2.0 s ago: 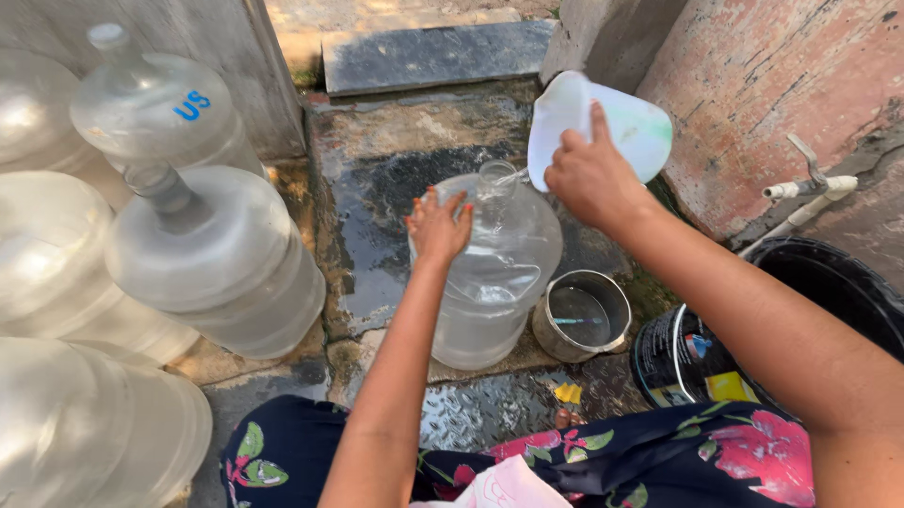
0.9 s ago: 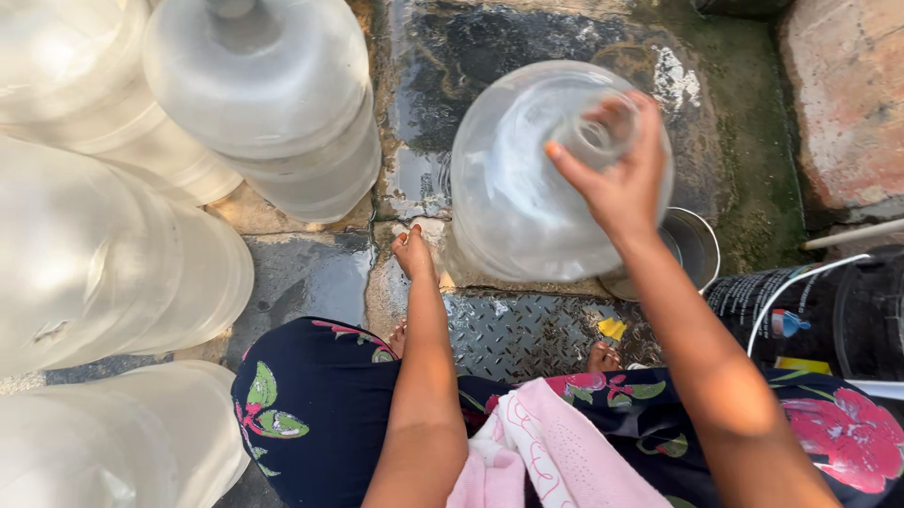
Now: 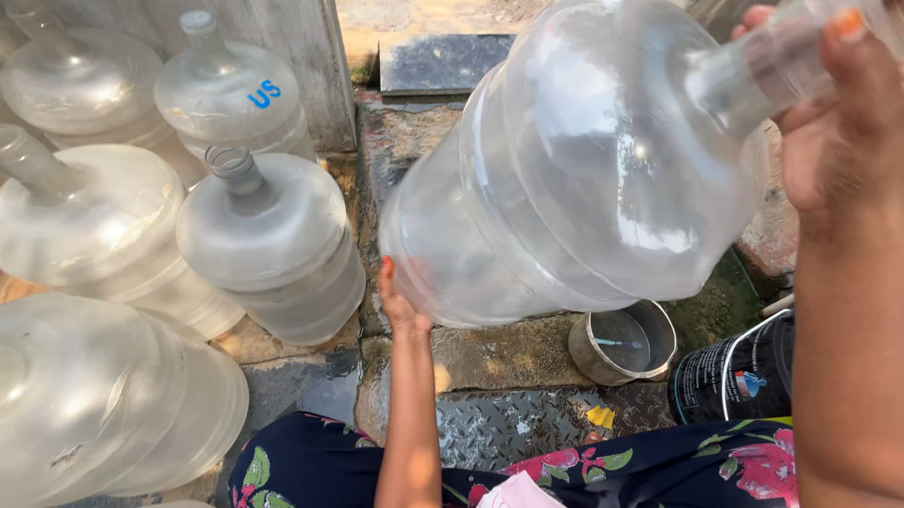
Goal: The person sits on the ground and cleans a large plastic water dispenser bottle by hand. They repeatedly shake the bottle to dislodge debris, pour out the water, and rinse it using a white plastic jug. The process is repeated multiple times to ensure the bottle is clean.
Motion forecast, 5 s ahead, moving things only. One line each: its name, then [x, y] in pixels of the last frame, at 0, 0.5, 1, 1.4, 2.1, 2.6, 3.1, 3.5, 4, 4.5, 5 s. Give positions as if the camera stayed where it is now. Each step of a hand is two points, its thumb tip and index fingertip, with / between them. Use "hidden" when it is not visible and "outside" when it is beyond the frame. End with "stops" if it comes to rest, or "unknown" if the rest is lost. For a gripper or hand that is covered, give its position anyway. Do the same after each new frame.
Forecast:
large clear plastic water bottle: [579, 176] [513, 282] [584, 206] [518, 308] [533, 287] [587, 191] [530, 324] [596, 212] [535, 296] [550, 247] [546, 251]
left hand: [388, 258]/[399, 247] [432, 215]/[380, 207] [376, 200]/[393, 165] [429, 231]/[389, 240] [446, 228]/[402, 230] [406, 207]/[399, 164] [440, 244]/[389, 249] [374, 207]/[394, 190] [439, 243]/[395, 247] [448, 237]/[401, 193] [428, 221]/[391, 198]
right hand: [844, 62]/[799, 52] [678, 317]/[647, 344] [765, 276]/[736, 261] [678, 308]/[658, 329] [689, 298]/[668, 318] [776, 266]/[751, 252] [688, 309]/[671, 345] [809, 270]/[768, 263] [701, 294]/[680, 312] [715, 286]/[682, 289] [731, 281]/[705, 288]

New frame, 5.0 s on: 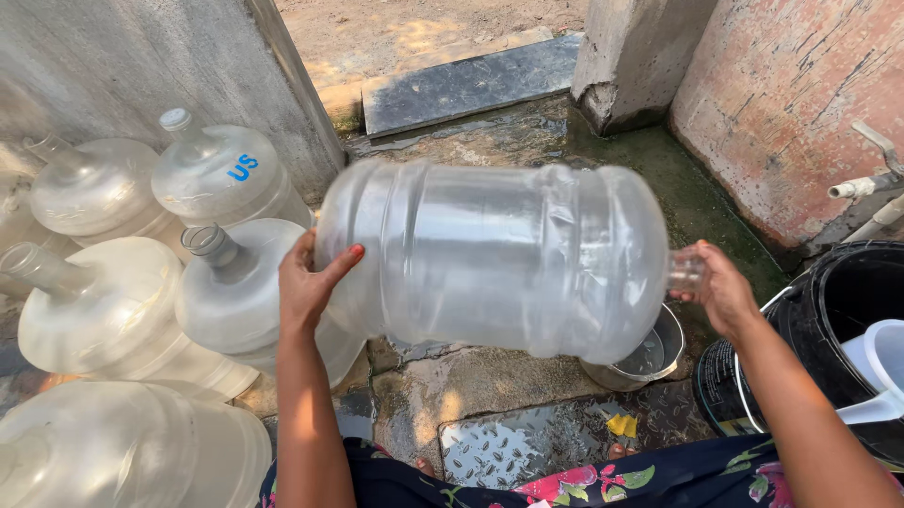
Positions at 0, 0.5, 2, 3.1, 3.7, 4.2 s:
large clear plastic water bottle: [494, 258] [532, 229] [515, 199] [511, 294] [503, 218] [503, 310]
left hand: [357, 257]/[331, 239] [398, 284]/[367, 228] [323, 272]/[312, 221] [399, 266]/[371, 265] [332, 276]/[318, 233] [393, 276]/[349, 274]
right hand: [702, 250]/[680, 261] [711, 254]/[683, 265] [737, 226]/[711, 217] [684, 272]/[672, 296] [726, 232]/[697, 237] [690, 264]/[670, 289]

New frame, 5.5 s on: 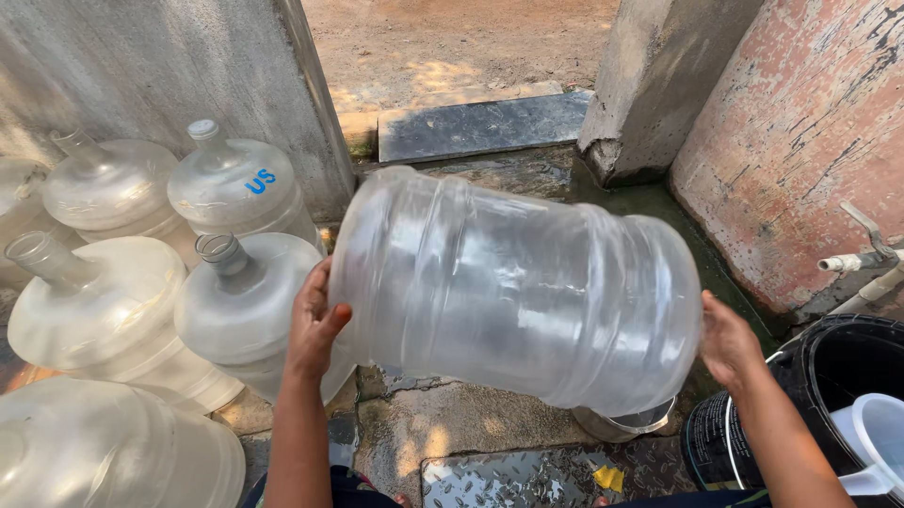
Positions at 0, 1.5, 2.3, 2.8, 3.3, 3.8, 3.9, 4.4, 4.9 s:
large clear plastic water bottle: [514, 292] [499, 244] [497, 260] [510, 321] [505, 250] [496, 365] [493, 322] [661, 156] [617, 129]
left hand: [352, 306]/[340, 262] [287, 300]/[314, 254] [327, 295]/[322, 273] [409, 294]/[374, 285] [306, 306]/[327, 255] [393, 309]/[359, 313] [378, 289]/[354, 276] [463, 180]/[452, 161] [566, 297]/[582, 287]
right hand: [712, 297]/[696, 303] [748, 302]/[722, 286] [738, 292]/[707, 293] [688, 330]/[667, 349] [738, 291]/[719, 288] [669, 333]/[653, 355] [685, 316]/[666, 331] [615, 289]/[618, 276] [575, 294]/[583, 281]

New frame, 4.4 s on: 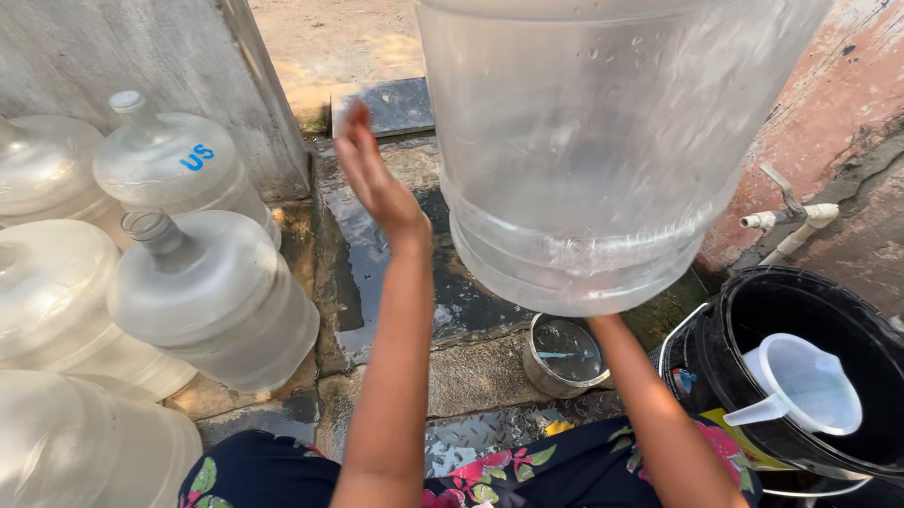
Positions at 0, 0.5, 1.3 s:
large clear plastic water bottle: [593, 127] [559, 103] [617, 117]
left hand: [393, 147]/[385, 130] [518, 269]/[533, 258] [527, 241]/[547, 235]
right hand: [554, 256]/[558, 244] [520, 263]/[528, 251] [526, 237]/[540, 224]

